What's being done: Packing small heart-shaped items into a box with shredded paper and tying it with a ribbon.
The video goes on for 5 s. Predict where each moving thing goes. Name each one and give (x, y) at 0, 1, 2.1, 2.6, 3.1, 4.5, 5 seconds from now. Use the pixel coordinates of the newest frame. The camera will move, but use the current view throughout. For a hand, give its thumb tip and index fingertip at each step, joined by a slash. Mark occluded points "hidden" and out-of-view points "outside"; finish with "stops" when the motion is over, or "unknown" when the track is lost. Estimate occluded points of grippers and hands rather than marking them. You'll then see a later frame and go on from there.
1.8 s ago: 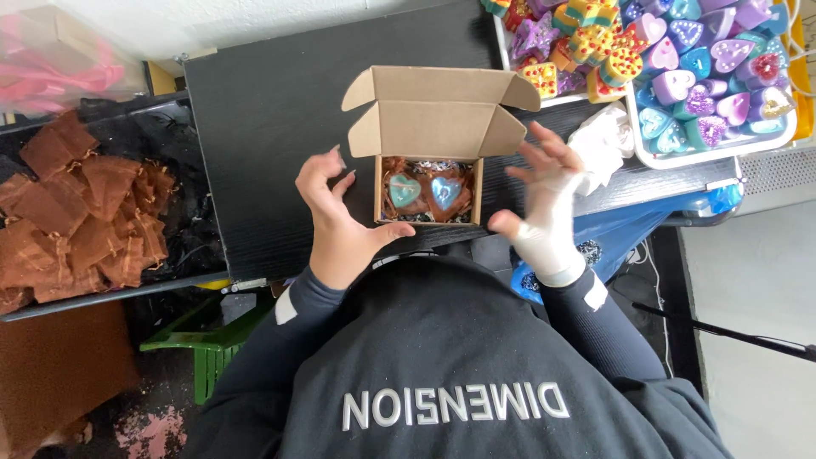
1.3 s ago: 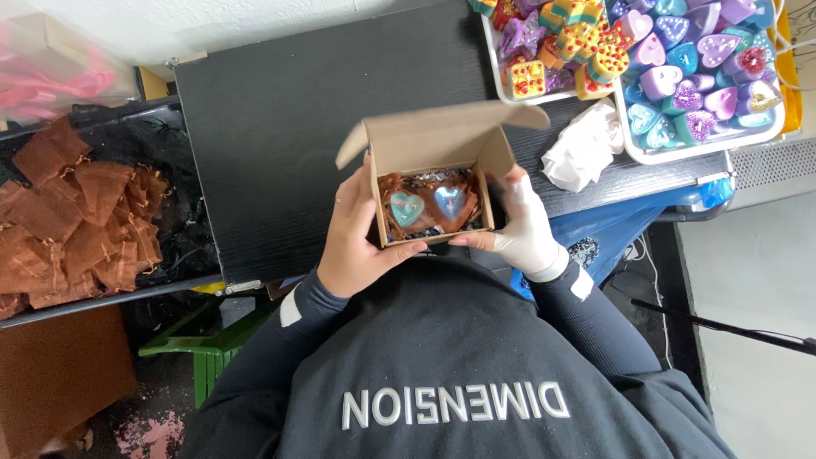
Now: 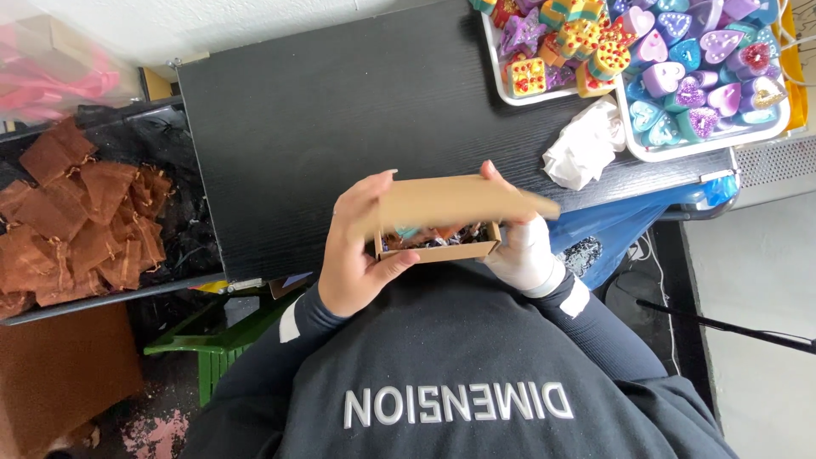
small brown cardboard box: (437, 223) (444, 220) (440, 239) (443, 215) (450, 173) stops
left hand: (422, 256)/(387, 181) (430, 258)/(371, 175) (420, 272)/(400, 265) (433, 257)/(413, 167) (448, 230)/(412, 160) (565, 244)/(580, 208) (566, 249)/(576, 211)
right hand: (459, 231)/(476, 196) (466, 244)/(535, 155) (487, 257)/(501, 223) (485, 253)/(492, 258) (539, 258)/(573, 258) (561, 238)/(563, 232) (564, 237)/(561, 232)

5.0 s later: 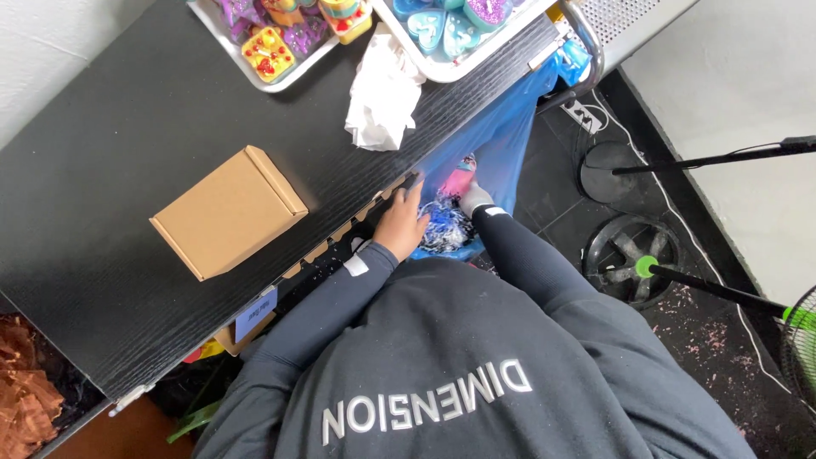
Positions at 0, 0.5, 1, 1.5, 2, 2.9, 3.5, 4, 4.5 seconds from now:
sheer pink ribbon: hidden hidden (483, 158) (481, 202) (379, 306) (323, 318) (272, 308) (111, 352) (177, 327)
left hand: (427, 218)/(417, 176) (426, 214)/(414, 168) (426, 213)/(413, 169) (422, 232)/(420, 199) (330, 347)/(362, 279) (252, 353)/(251, 299) (152, 371)/(154, 378) (102, 370)/(112, 346) (167, 328)/(194, 296)
right hand: (463, 187)/(461, 183) (469, 180)/(473, 178) (492, 154)/(500, 166) (490, 207)/(497, 197) (416, 300)/(383, 277) (423, 256)/(415, 234) (396, 256)/(406, 233) (271, 272)/(285, 249) (198, 291)/(121, 222)

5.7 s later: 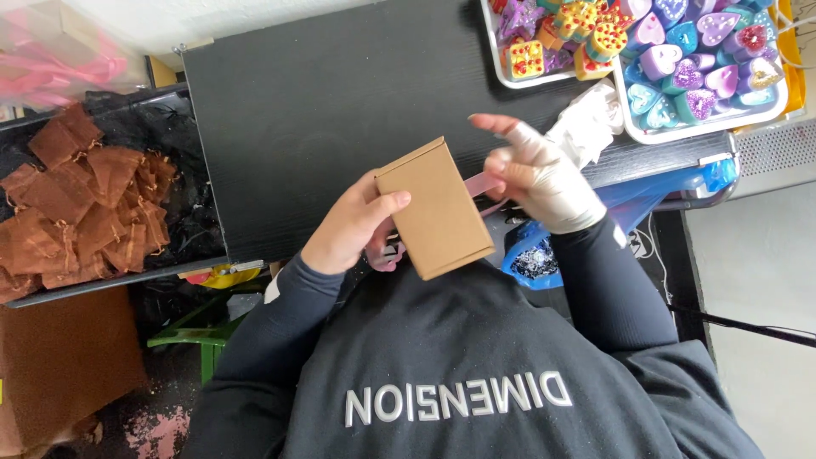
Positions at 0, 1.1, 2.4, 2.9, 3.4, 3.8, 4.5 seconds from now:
small brown cardboard box: (433, 209) (413, 194) (431, 211) (432, 207) (436, 208) (439, 208) (447, 202)
sheer pink ribbon: (479, 185) (481, 190) (507, 180) (493, 195) (465, 209) (432, 215) (453, 196)
left hand: (403, 192)/(410, 186) (408, 175)/(420, 115) (455, 261)/(491, 188) (457, 255)/(473, 176) (468, 213)/(471, 164) (464, 193)/(473, 156) (455, 185)/(438, 123)
right hand: (494, 163)/(478, 120) (523, 190)/(509, 154) (549, 145)/(559, 170) (564, 193)/(585, 200) (489, 276)/(485, 256) (428, 321)/(389, 278) (447, 166)/(450, 134)

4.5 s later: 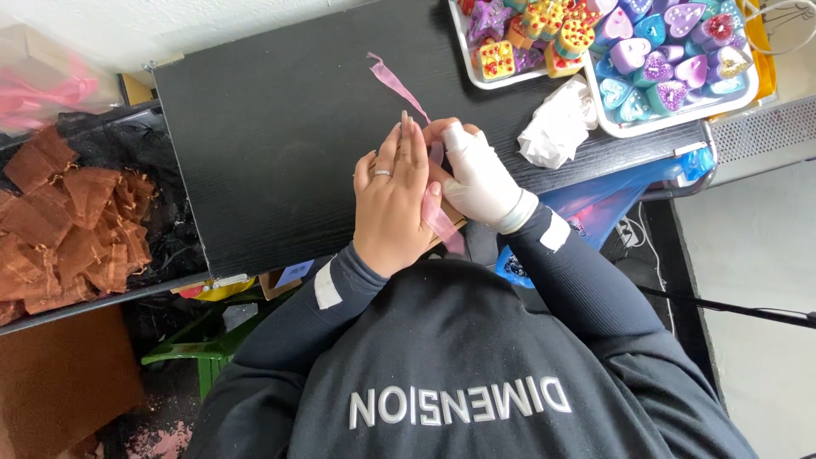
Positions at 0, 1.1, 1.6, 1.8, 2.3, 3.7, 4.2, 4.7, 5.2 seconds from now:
small brown cardboard box: (427, 204) (441, 195) (450, 194) (452, 194) (451, 196) (490, 215) (509, 232) (471, 212) (455, 223)
sheer pink ribbon: (433, 198) (441, 195) (441, 200) (441, 200) (438, 198) (487, 225) (510, 245) (470, 223) (455, 235)
left hand: (434, 186)/(413, 126) (426, 185)/(428, 144) (424, 184)/(432, 139) (425, 183)/(432, 140) (420, 174)/(432, 136) (385, 240)/(404, 237) (398, 260)/(442, 244) (429, 216)/(444, 207) (411, 221)/(425, 218)
right hand: (426, 168)/(426, 136) (467, 231)/(480, 222) (487, 232)/(504, 232) (485, 233)/(504, 241) (488, 219)/(492, 231) (541, 222)/(514, 228) (572, 236)/(533, 218) (535, 228)/(494, 228) (528, 223)/(529, 231)

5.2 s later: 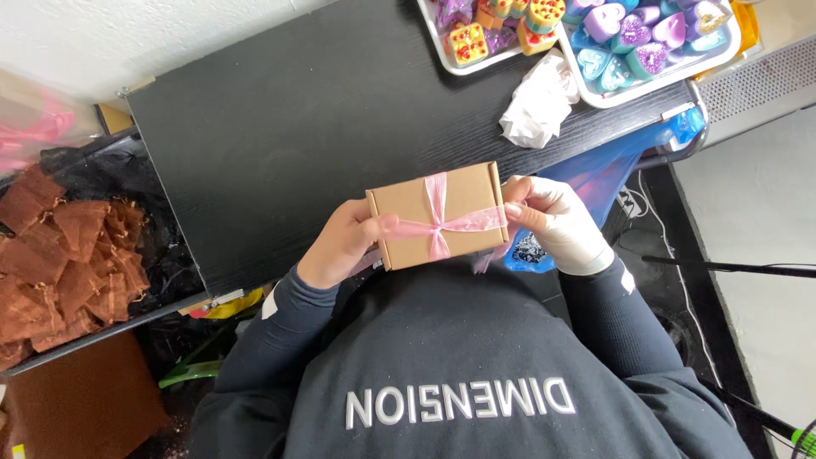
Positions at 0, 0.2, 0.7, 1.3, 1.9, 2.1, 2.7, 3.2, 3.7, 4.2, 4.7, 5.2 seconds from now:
small brown cardboard box: (437, 215) (435, 219) (431, 223) (418, 182) (411, 173) (420, 173) (417, 169) (424, 178) (411, 179) (415, 183) (423, 180) (420, 170)
sheer pink ribbon: (437, 228) (432, 228) (427, 230) (418, 190) (413, 175) (421, 175) (423, 167) (422, 189) (410, 179) (411, 179) (418, 174) (422, 168)
left hand: (391, 217)/(409, 213) (383, 205)/(419, 219) (367, 197)/(420, 210) (410, 177)/(371, 124) (406, 166)/(367, 127) (416, 167)/(380, 133) (454, 234)/(452, 201) (384, 181)/(377, 136) (336, 115)/(305, 81) (413, 197)/(402, 172) (424, 184)/(412, 153) (426, 174)/(421, 144)
right hand: (509, 209)/(511, 218) (499, 226)/(474, 208) (497, 230)/(470, 217) (487, 189)/(493, 204) (470, 188)/(469, 194) (455, 195)/(448, 190) (468, 172)/(455, 194) (464, 175)/(442, 193) (460, 176)/(454, 207) (459, 182)/(440, 203) (467, 188)/(453, 208) (470, 194)/(443, 193)

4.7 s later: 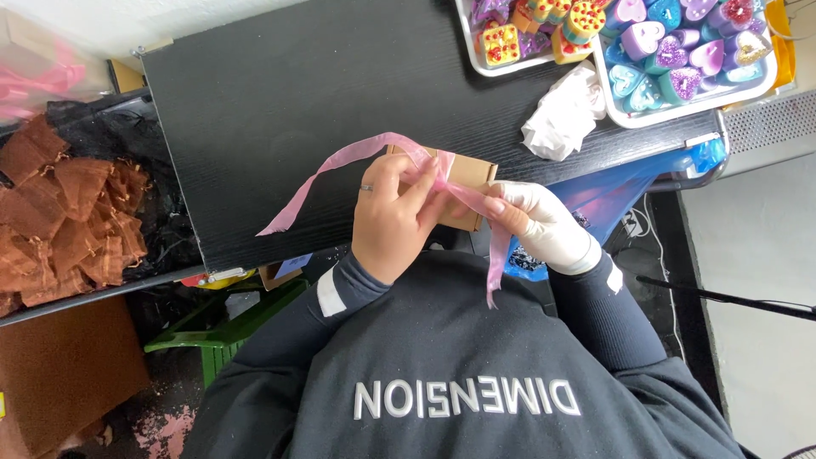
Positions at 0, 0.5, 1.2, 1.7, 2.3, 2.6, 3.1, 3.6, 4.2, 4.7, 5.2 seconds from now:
small brown cardboard box: (444, 187) (443, 178) (441, 176) (442, 175) (439, 158) (438, 157) (425, 160) (438, 184) (439, 176) (429, 182) (435, 183)
sheer pink ribbon: (440, 181) (445, 176) (437, 172) (443, 175) (443, 170) (446, 178) (468, 199) (450, 194) (446, 204) (427, 194) (425, 191)
left hand: (444, 192)/(436, 159) (449, 182)/(448, 152) (433, 183)/(442, 135) (433, 179)/(447, 134) (432, 170)/(438, 123) (431, 168)/(445, 135) (418, 159)/(446, 138) (430, 204)/(450, 206) (417, 225)/(439, 222) (379, 245)/(378, 243) (353, 198)/(356, 210)
right hand: (489, 201)/(471, 219) (493, 208)/(463, 203) (444, 217)/(454, 212) (440, 192)/(466, 192) (431, 221)/(462, 199) (445, 211)/(467, 209) (523, 241)/(517, 224) (598, 206)/(534, 226) (483, 209)/(459, 172) (469, 209)/(455, 173) (476, 201)/(464, 163)

